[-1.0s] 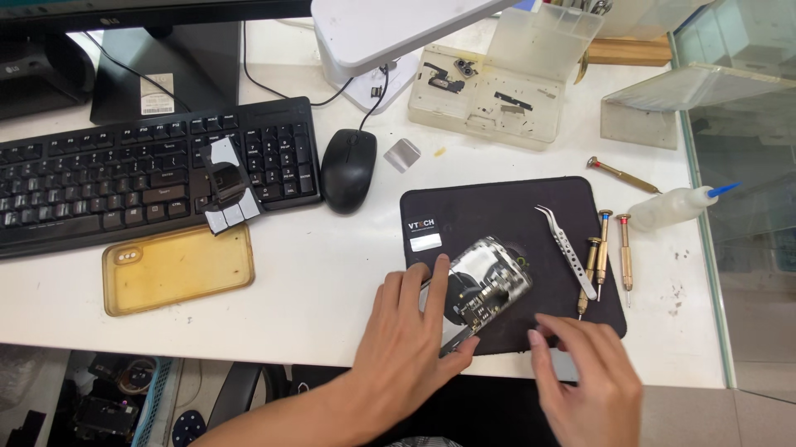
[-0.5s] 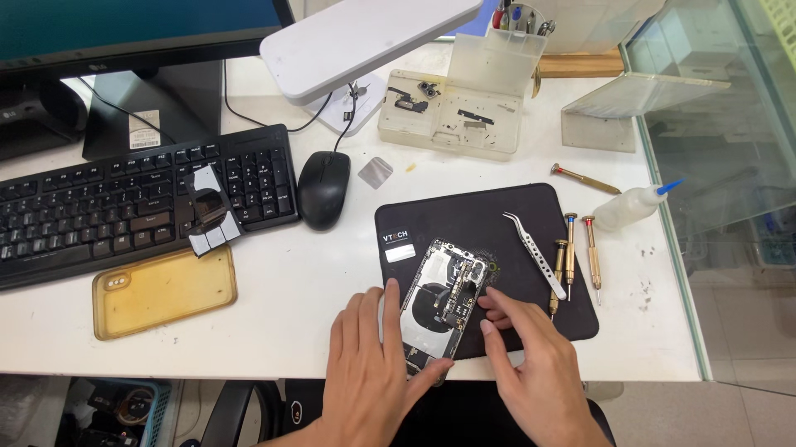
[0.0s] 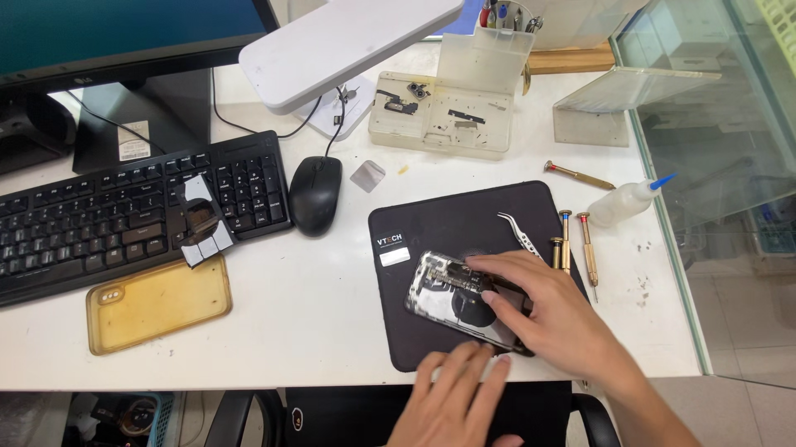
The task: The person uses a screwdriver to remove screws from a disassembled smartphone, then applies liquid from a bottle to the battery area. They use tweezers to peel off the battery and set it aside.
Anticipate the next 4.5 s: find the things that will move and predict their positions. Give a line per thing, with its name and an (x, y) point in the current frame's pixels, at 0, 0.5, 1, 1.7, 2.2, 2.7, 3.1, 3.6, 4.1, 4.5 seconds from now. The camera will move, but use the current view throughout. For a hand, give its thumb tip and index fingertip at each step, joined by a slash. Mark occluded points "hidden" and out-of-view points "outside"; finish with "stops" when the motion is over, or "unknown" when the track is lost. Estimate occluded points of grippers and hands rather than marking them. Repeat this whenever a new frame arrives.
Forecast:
left hand: (524, 439)/(498, 360) (443, 339)/(418, 251) (448, 343)/(419, 255) stops
right hand: (489, 297)/(472, 260) (480, 301)/(478, 287) (479, 304)/(473, 287) (475, 305)/(472, 286) (477, 303)/(472, 286) (490, 301)/(477, 282) stops

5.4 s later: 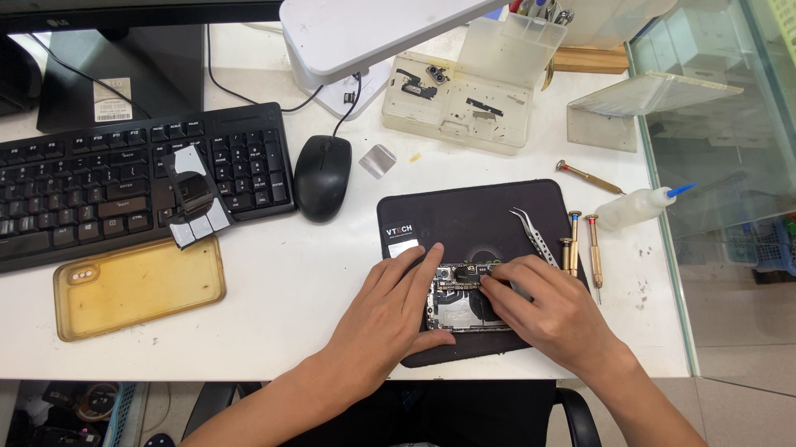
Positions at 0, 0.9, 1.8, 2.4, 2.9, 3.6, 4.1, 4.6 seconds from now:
curved silver tweezers: (540, 245) (540, 245) (540, 245) (541, 253) (478, 328) (470, 328) stops
right hand: (490, 296)/(488, 281) (490, 296)/(488, 280) (589, 278)/(592, 259) (534, 258)/(539, 240) (469, 335)/(471, 320) (462, 327)/(461, 306) stops

